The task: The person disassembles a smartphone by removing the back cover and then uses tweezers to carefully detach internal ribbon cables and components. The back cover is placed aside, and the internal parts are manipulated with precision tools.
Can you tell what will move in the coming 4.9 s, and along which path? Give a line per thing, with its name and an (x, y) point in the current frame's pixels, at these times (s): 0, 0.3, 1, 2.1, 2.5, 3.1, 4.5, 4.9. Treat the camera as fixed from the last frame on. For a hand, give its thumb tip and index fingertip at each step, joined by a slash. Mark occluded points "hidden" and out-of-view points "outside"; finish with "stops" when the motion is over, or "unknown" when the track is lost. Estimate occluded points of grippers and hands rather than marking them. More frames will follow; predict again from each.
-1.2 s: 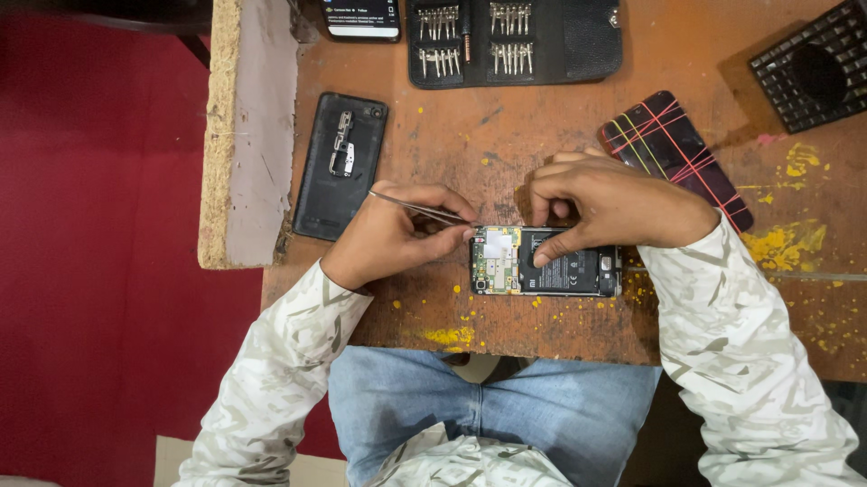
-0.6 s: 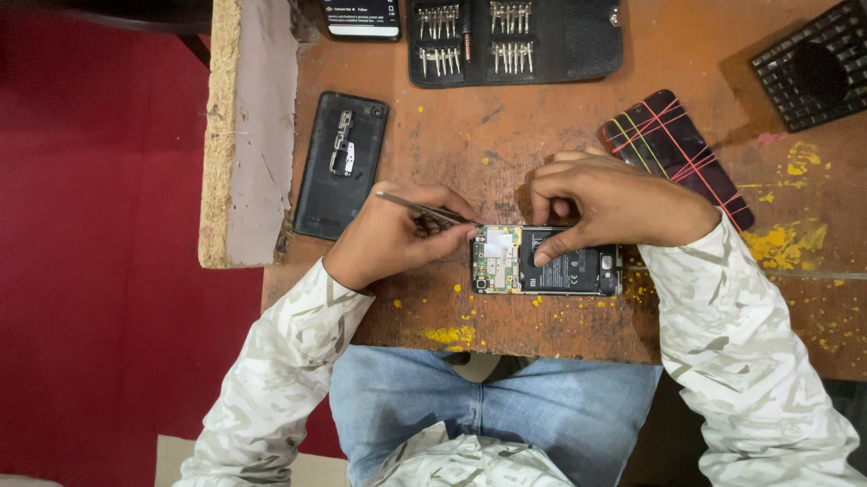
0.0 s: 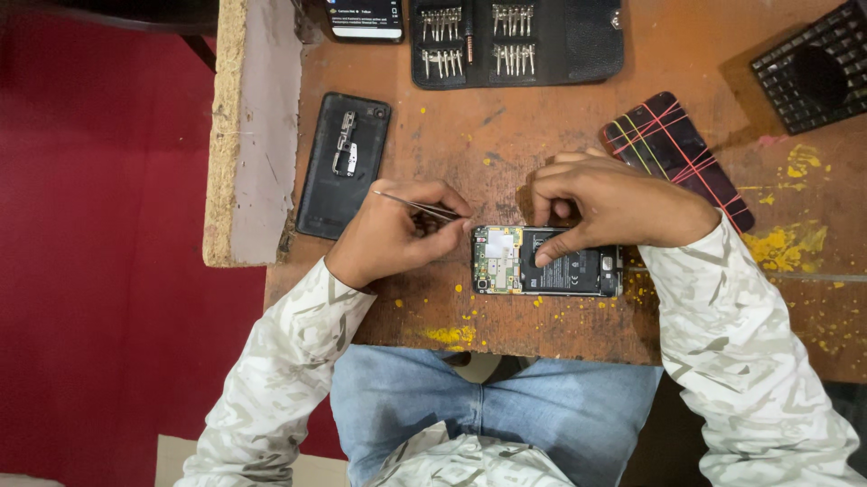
metal tweezers: (423, 207) (424, 208) (426, 210) (436, 218) (454, 214) (461, 214) (472, 205) (470, 206)
left hand: (463, 226)/(461, 216) (464, 225)/(462, 215) (464, 229)/(465, 217) (475, 235)/(468, 222) (485, 230)/(461, 226) (487, 238)/(477, 226) (486, 238)/(479, 222) (480, 241)/(479, 228)

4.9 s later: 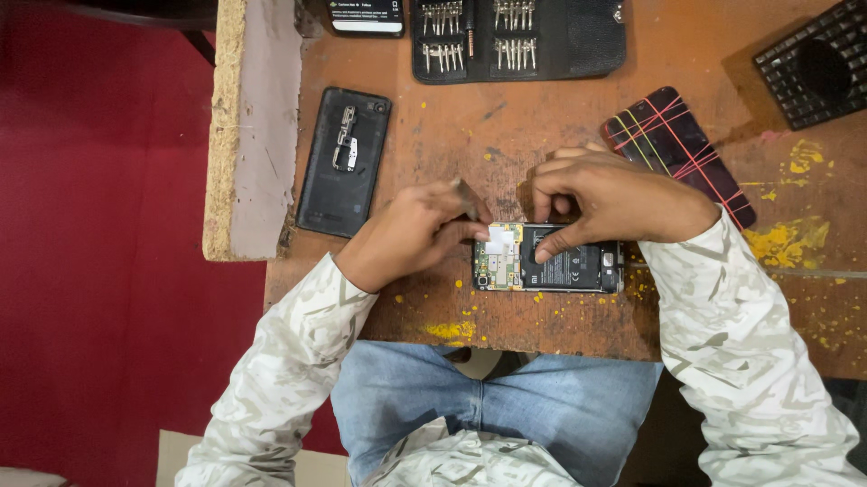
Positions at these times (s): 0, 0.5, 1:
metal tweezers: (470, 202) (454, 168) (437, 180)

